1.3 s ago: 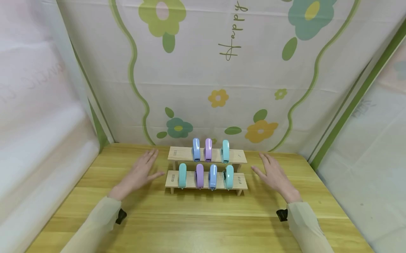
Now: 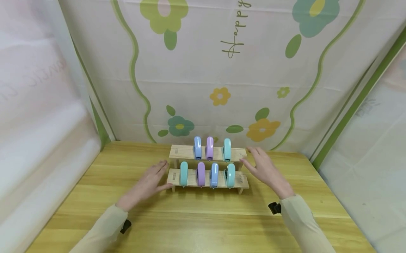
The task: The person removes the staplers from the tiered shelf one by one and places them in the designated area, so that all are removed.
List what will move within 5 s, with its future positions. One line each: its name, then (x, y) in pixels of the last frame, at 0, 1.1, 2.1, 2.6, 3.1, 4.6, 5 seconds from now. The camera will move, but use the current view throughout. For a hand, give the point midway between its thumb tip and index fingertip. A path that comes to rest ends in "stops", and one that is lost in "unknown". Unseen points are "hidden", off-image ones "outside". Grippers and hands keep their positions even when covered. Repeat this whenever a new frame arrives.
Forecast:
teal mini stapler: (227, 149) (227, 149) (227, 149) (227, 148) (228, 148) (259, 152) (263, 157)
right hand: (245, 154) (230, 152) (225, 155) (225, 154) (228, 153) (261, 154) (266, 160)

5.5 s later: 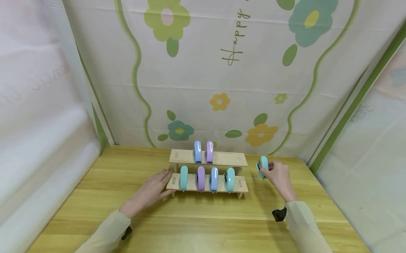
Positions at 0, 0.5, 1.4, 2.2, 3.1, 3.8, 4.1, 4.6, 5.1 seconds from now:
teal mini stapler: (263, 167) (262, 169) (262, 173) (262, 175) stops
right hand: (265, 169) (265, 173) (265, 177) (265, 179) (264, 180) (264, 180) (265, 178) (266, 167) (254, 159)

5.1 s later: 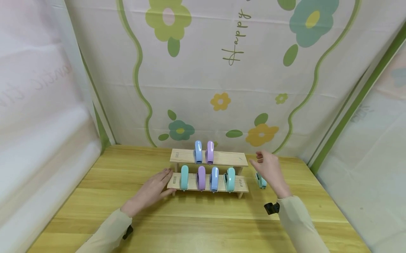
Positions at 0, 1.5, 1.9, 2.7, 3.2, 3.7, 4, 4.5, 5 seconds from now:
purple mini stapler: (210, 152) (210, 152) (210, 152) (210, 151) (211, 151) (211, 150) (212, 151) (217, 150) (226, 149)
right hand: (255, 158) (217, 155) (213, 155) (208, 157) (209, 157) (209, 157) (211, 157) (216, 156) (226, 154)

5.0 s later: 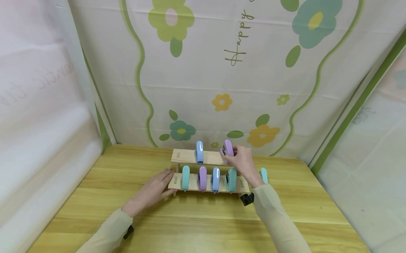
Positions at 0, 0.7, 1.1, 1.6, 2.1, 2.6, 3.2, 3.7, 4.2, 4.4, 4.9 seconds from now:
purple mini stapler: (228, 150) (242, 151) (252, 153) (264, 157) (273, 163) (277, 168) (279, 173) (280, 175) (279, 177) stops
right hand: (227, 154) (243, 155) (253, 156) (266, 161) (275, 167) (280, 171) (282, 178) (283, 180) stops

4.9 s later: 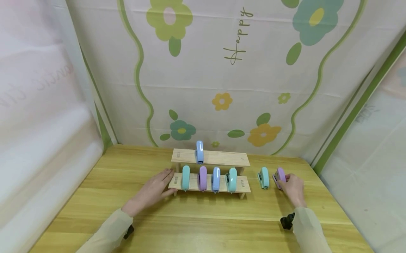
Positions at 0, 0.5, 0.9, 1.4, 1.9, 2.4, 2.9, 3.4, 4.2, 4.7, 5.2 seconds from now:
right hand: (285, 182) (284, 183) (284, 183) (286, 182) (284, 172) (268, 162) (248, 158) (232, 156) (213, 154) (204, 153) (200, 153)

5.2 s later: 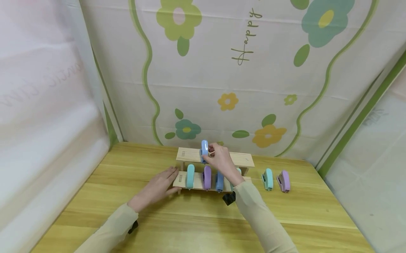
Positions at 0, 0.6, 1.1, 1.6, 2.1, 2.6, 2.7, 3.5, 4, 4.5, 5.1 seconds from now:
blue mini stapler: (204, 151) (205, 150) (205, 150) (206, 150) (213, 147) (228, 147) (232, 148) (254, 151) (267, 156) (281, 161) (294, 168)
right hand: (205, 152) (204, 153) (203, 155) (205, 154) (214, 151) (230, 150) (233, 151) (257, 154) (270, 158) (284, 164) (299, 172)

